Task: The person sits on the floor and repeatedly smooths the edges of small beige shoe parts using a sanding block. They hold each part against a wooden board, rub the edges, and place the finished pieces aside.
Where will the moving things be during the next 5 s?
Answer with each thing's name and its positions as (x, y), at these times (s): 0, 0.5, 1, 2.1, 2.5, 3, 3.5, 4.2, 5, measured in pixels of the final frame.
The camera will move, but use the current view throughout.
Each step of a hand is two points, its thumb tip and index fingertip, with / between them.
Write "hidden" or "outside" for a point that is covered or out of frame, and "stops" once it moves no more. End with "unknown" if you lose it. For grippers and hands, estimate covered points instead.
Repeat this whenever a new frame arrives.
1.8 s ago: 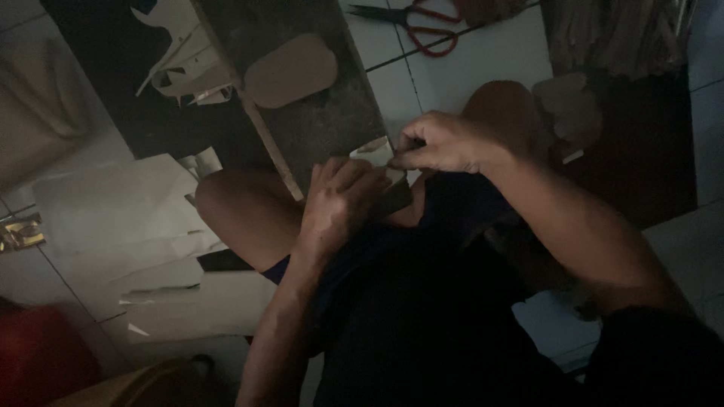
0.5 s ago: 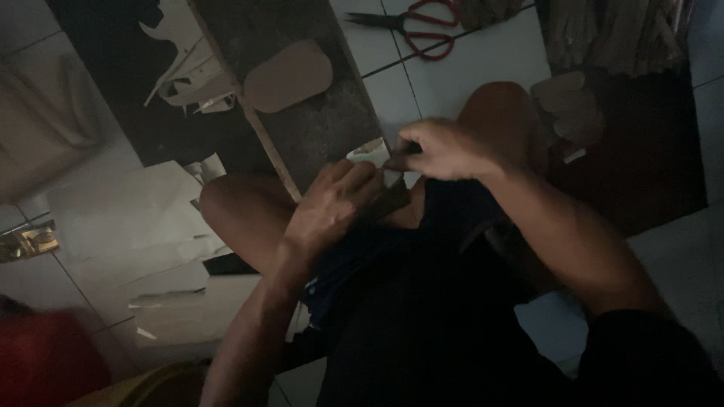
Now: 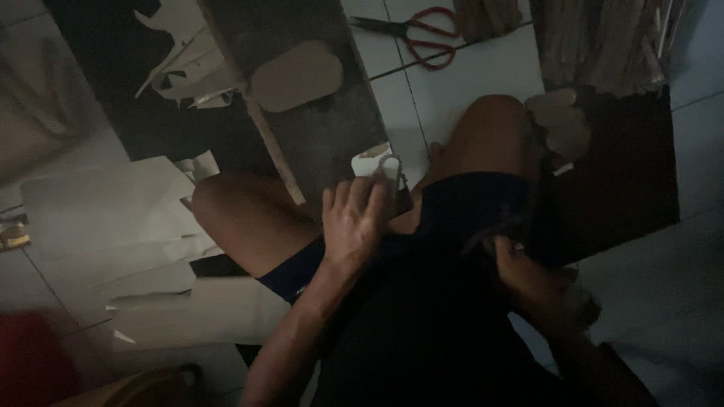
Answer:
metal cobbler's hammer: (493, 237) (430, 178) (411, 176) (427, 155) (438, 166) (423, 172) (436, 186) (478, 180) (426, 181)
left hand: (378, 195)/(383, 175) (386, 183)/(364, 166) (371, 181)/(362, 161) (395, 177)/(364, 158) (396, 182)/(364, 158) (395, 185)/(366, 159) (396, 179)/(372, 158) (368, 203)/(369, 173) (372, 199)/(378, 179)
right hand: (492, 241)/(500, 251) (430, 195)/(430, 166) (409, 190)/(409, 171) (427, 179)/(433, 172) (440, 190)/(444, 173) (417, 186)/(419, 171) (425, 192)/(430, 170) (463, 189)/(461, 181) (412, 199)/(414, 180)

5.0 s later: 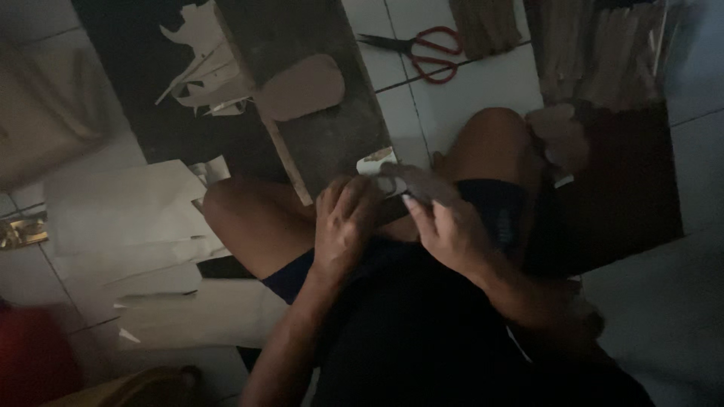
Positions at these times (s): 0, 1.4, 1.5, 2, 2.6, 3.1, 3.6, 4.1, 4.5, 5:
metal cobbler's hammer: (421, 185) (417, 191) (434, 192) (418, 197) (483, 235) hidden hidden hidden (504, 262) (504, 262)
small beige oblong shoe part: (382, 187) (376, 190) (377, 186) (377, 189) (379, 189) (422, 236) (462, 279) (551, 207) (592, 176) hidden
small beige oblong shoe part: hidden hidden hidden hidden hidden hidden hidden hidden (341, 123) (368, 143)
left hand: (370, 204)/(376, 184) (384, 207)/(377, 192) (383, 203)/(377, 190) (383, 208)/(371, 188) (377, 210)/(385, 174) (393, 266)/(411, 237) (466, 272)/(467, 264) (497, 211)/(504, 188) (338, 161)/(335, 131) (334, 136)/(347, 120)
right hand: (409, 204)/(411, 187) (411, 210)/(410, 201) (425, 205)/(426, 198) (412, 219)/(417, 213) (487, 261)/(497, 244) (487, 298)/(500, 277) (464, 313)/(472, 281) (552, 230)/(545, 224) (581, 191)/(575, 187) (519, 233)/(528, 224)

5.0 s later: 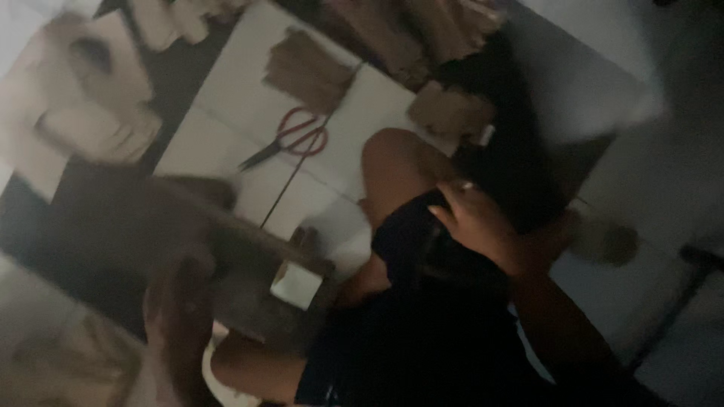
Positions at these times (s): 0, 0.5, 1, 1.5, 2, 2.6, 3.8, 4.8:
small beige oblong shoe part: (226, 262) (255, 258) (284, 255) (291, 255) (290, 251) (305, 232) (295, 230) (296, 239)
left hand: (204, 272)/(201, 257) (237, 298)/(231, 267) (284, 266)/(265, 251) (284, 267)/(276, 255) (291, 269)/(280, 254) (288, 262)/(287, 247) (287, 256)/(274, 244) (286, 256)/(278, 243)
right hand: (435, 210)/(445, 192) (380, 210)/(377, 181) (306, 238)/(275, 233) (297, 238)/(284, 239) (303, 225)/(292, 212) (302, 215)/(312, 213) (310, 239)/(297, 232) (283, 183)/(269, 160)

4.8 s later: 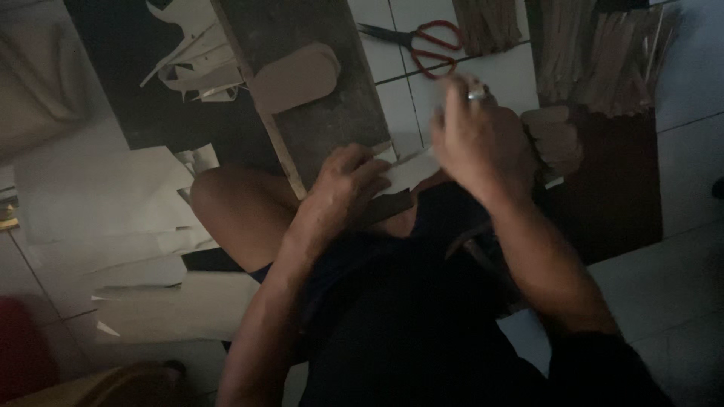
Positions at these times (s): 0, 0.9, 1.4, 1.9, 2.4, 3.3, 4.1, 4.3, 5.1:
small beige oblong shoe part: (407, 173) (401, 189) (404, 190) (407, 191) (406, 192) (407, 192) (405, 197) (404, 197) (401, 202)
right hand: (436, 116)/(444, 85) (404, 179)/(404, 174) (401, 179)/(405, 177) (401, 176)/(404, 174) (402, 178)/(401, 173) (402, 173)/(407, 173) (399, 171)/(400, 171) (402, 175)/(401, 173) (403, 176)/(402, 170)

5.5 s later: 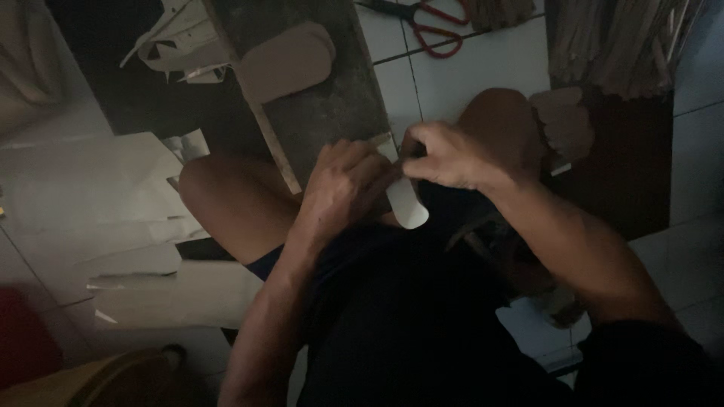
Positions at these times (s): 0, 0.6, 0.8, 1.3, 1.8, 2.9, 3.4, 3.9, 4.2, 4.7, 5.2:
small beige oblong shoe part: (403, 198) (399, 196) (397, 198) (395, 199) (392, 199) (386, 203) (381, 201) (381, 199) (379, 199) (385, 192) (389, 184)
left hand: (388, 176)/(386, 165) (390, 174)/(385, 169) (388, 175)/(387, 169) (390, 176)/(385, 166) (388, 176)/(384, 167) (387, 180)/(391, 167) (387, 180)/(386, 168) (386, 182)/(384, 167) (387, 182)/(388, 172) (384, 187)/(384, 173) (382, 190)/(384, 172)

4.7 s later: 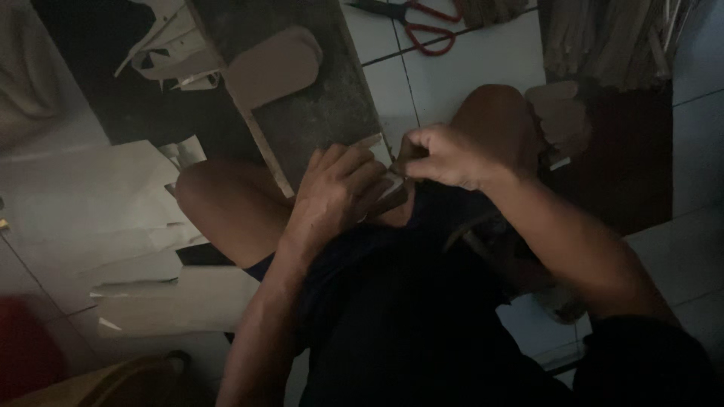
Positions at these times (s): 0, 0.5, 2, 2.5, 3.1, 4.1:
metal cobbler's hammer: (474, 240) (474, 240) hidden hidden hidden (501, 218)
small beige oblong shoe part: (382, 190) (386, 182) (396, 193) (399, 187) (402, 174) (391, 171)
left hand: (380, 185)/(380, 171) (378, 189)/(380, 170) (386, 185)/(390, 167) (385, 193)/(398, 172) (388, 193)/(400, 172) (377, 206)/(387, 183)
right hand: (401, 171)/(402, 170) (404, 173)/(407, 167) (397, 156)/(399, 164) (401, 149)/(400, 158) (400, 135)/(403, 145) (483, 235)/(499, 224)

